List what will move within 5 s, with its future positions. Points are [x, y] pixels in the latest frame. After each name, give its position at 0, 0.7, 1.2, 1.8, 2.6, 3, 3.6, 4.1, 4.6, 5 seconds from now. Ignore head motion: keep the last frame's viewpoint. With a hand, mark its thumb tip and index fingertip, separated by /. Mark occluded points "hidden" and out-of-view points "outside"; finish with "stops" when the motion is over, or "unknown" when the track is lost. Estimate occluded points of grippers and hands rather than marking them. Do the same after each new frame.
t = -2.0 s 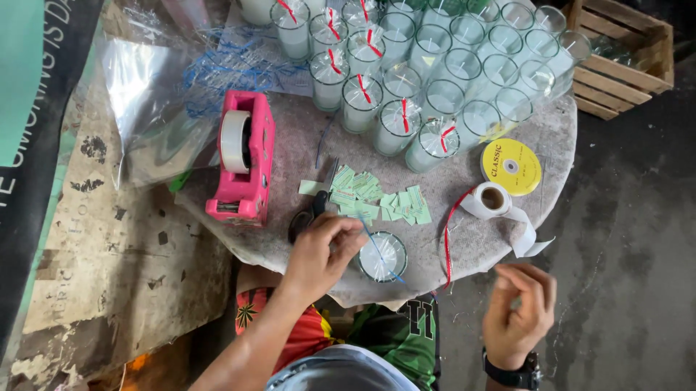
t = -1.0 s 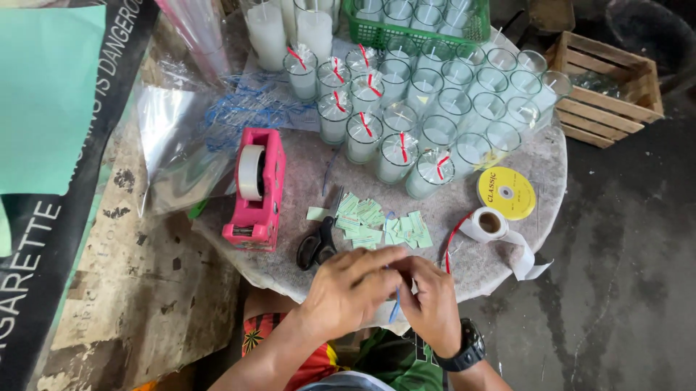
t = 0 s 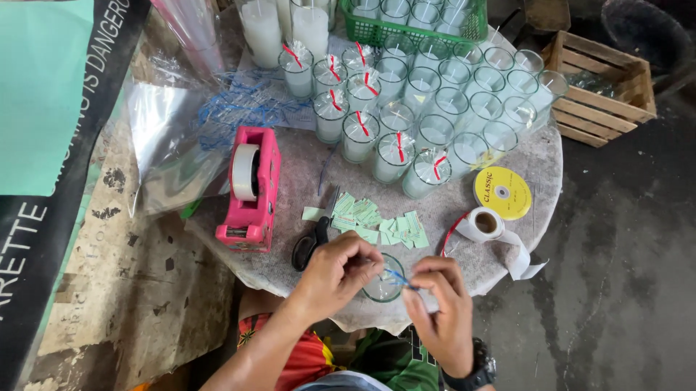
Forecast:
black-handled scissors: [319, 231] [319, 231] [322, 233] [313, 265] [365, 323] [366, 315] [304, 240] [311, 241] stops
thin blue string: [397, 277] [381, 276] [372, 266] [345, 252] [428, 279] [452, 289] hidden hidden hidden hidden
red ribbon: [448, 236] [448, 236] [448, 236] [448, 236] [448, 236] [448, 236] [448, 236] [494, 247] [528, 279] [440, 281]
left hand: [380, 264]/[375, 261] [347, 225]/[326, 228] [307, 245]/[310, 227] [321, 296]/[323, 268] [354, 364]/[364, 344] [357, 351]/[361, 335] [299, 274]/[296, 242] [453, 351]/[468, 317] [461, 340]/[472, 305] [398, 305]/[395, 297]
right hand: [407, 289]/[411, 289] [421, 304]/[422, 327] [379, 287]/[395, 286] [357, 279]/[365, 267] [433, 282]/[422, 288] [451, 287]/[438, 286] [453, 325]/[455, 311] [464, 342]/[464, 331] [500, 354]/[494, 349] [418, 291]/[411, 289]

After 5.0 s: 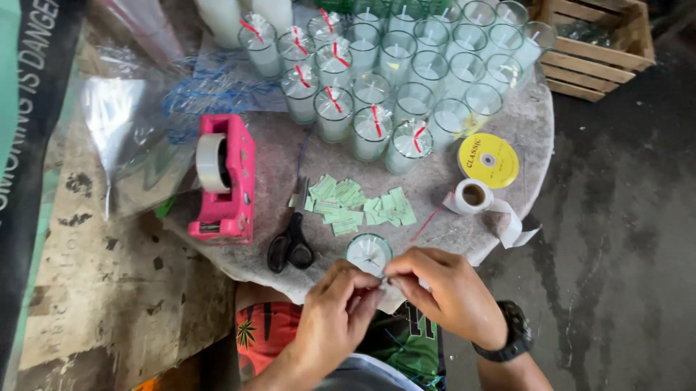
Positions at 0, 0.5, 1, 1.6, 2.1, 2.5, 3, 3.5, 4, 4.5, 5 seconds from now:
red ribbon: [391, 274] [368, 237] [398, 251] [367, 265] [351, 247] [359, 252] [368, 255] [366, 252] [359, 260] stops
left hand: [378, 290]/[375, 282] [348, 241]/[340, 241] [369, 277]/[370, 265] [368, 284]/[369, 283] [357, 249]/[347, 243] [357, 247]/[353, 237] [360, 251]/[356, 254] [358, 247]/[357, 251] [348, 281]/[337, 287] [354, 282]/[342, 284] [362, 295]/[349, 300]
right hand: [399, 274]/[390, 273] [392, 239]/[392, 238] [393, 275]/[398, 274] [385, 265]/[361, 249] [377, 258]/[374, 257] [378, 254]/[375, 252] [382, 251]/[378, 250] [375, 258]/[375, 256] [375, 250]/[377, 254] [363, 261]/[368, 242] [365, 246]/[372, 250]

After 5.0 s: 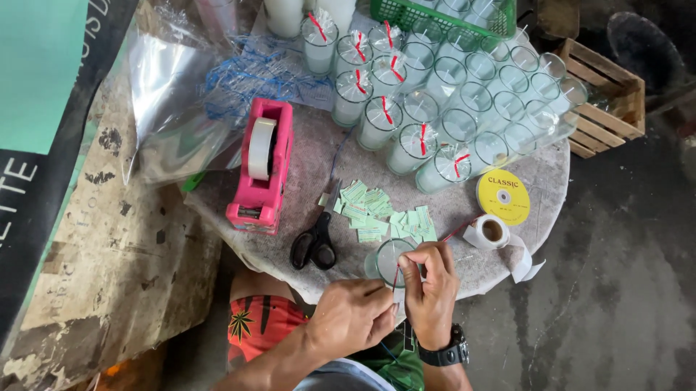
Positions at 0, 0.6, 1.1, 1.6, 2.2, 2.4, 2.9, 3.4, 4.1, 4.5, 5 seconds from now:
glass candle in clear wrap: [391, 262] [391, 262] [391, 262] [391, 262] [391, 262] [391, 262] [391, 262] [415, 256] [316, 71] [313, 76] [308, 80]
black-handled scissors: [319, 230] [319, 230] [322, 224] [368, 308] [385, 320] [391, 310] [333, 254] [329, 236] stops
red ribbon: [397, 274] [397, 281] [401, 294] [411, 291] [430, 293] [433, 294] [462, 269] stops
left hand: [395, 306]/[380, 309] [371, 312]/[371, 293] [313, 249]/[315, 211] [369, 352]/[379, 319] [382, 367]/[389, 331] [392, 356]/[397, 320] [328, 285]/[332, 244] [324, 270]/[329, 234] [317, 101]/[306, 39] [321, 95]/[305, 40] [429, 76]/[427, 75]
right hand: [404, 258]/[409, 263] [415, 271]/[422, 253] [415, 286]/[433, 258] [424, 288]/[424, 285] [437, 294]/[432, 293] [438, 294]/[431, 292] [456, 274]/[475, 240] [403, 276]/[440, 229] [400, 295]/[408, 251] [394, 292]/[403, 260] [406, 294]/[409, 265]

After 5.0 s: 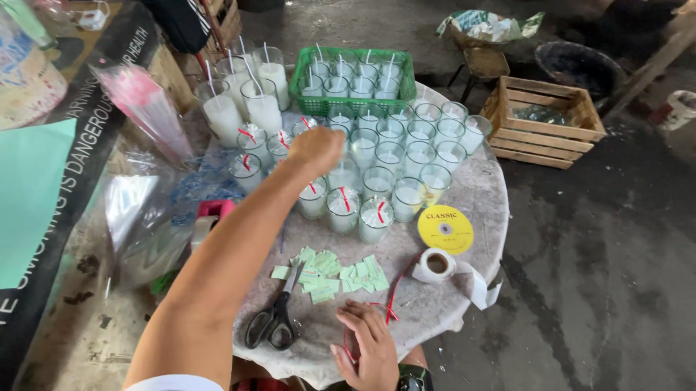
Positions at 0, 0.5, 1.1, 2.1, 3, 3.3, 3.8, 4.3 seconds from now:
glass candle in clear wrap: [343, 174] [317, 158] [336, 339] [332, 326] [347, 321] [320, 334] stops
thin white string: hidden hidden hidden hidden hidden [61, 112] [242, 304] hidden
left hand: [336, 151]/[336, 150] [314, 136]/[304, 139] [318, 353]/[312, 337] [146, 131]/[148, 135] [90, 87]/[97, 91] [70, 130]/[66, 140] [299, 334]/[304, 317] [267, 281]/[267, 286]
right hand: [333, 343]/[336, 315] [347, 336]/[351, 308] [340, 364]/[373, 298] [325, 348]/[367, 298] [348, 327]/[366, 290] [324, 355]/[366, 293] [368, 318]/[356, 294] [369, 318]/[354, 301]

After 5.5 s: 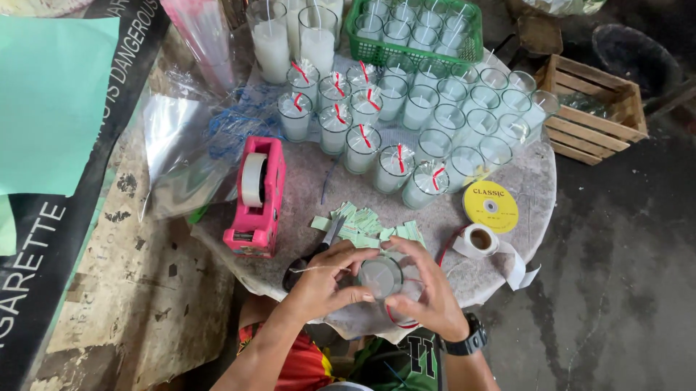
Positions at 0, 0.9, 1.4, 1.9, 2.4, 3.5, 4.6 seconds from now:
glass candle in clear wrap: [380, 278] [381, 277] [384, 276] [387, 275] [388, 276] [383, 279] [426, 297]
thin white string: [310, 268] [317, 270] [321, 268] [323, 269] [325, 268] [335, 253] hidden
left hand: [374, 299]/[377, 257] [380, 273]/[375, 273] [382, 270]/[380, 269] [380, 270]/[383, 270] [386, 272]/[385, 272] [378, 271]/[380, 265] [421, 240]/[403, 237]
right hand: [386, 300]/[390, 243] [409, 275]/[398, 265] [401, 274]/[395, 254] [428, 271]/[412, 253] [401, 280]/[393, 257] [387, 278]/[387, 261] [428, 294]/[417, 287]

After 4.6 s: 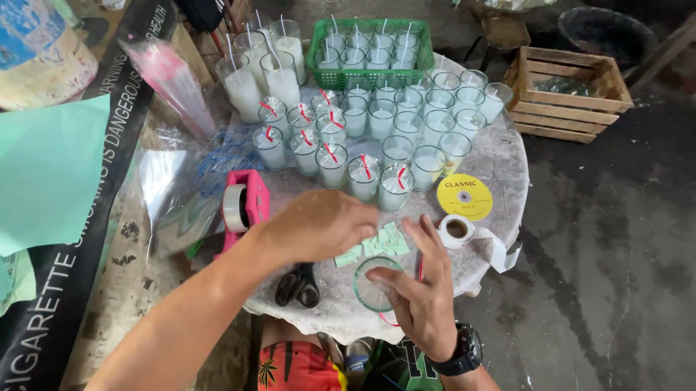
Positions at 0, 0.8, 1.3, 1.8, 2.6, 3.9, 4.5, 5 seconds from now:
glass candle in clear wrap: [380, 282] [380, 248] [348, 229] [385, 232] [362, 270] [345, 265] [352, 266] [354, 265]
thin white string: hidden hidden hidden hidden [333, 288] hidden [331, 267] [351, 272]
left hand: [372, 233]/[357, 233] [310, 225]/[311, 240] [368, 293]/[362, 304] [354, 278]/[352, 293] [346, 295]/[351, 301] [334, 284]/[330, 301] [341, 267]/[340, 257] [350, 279]/[357, 274]
right hand: [377, 278]/[368, 273] [400, 239]/[387, 239] [393, 236]/[379, 238] [423, 240]/[413, 247] [370, 263]/[365, 266] [353, 274]/[343, 270] [355, 261]/[351, 262] [367, 260]/[359, 259]

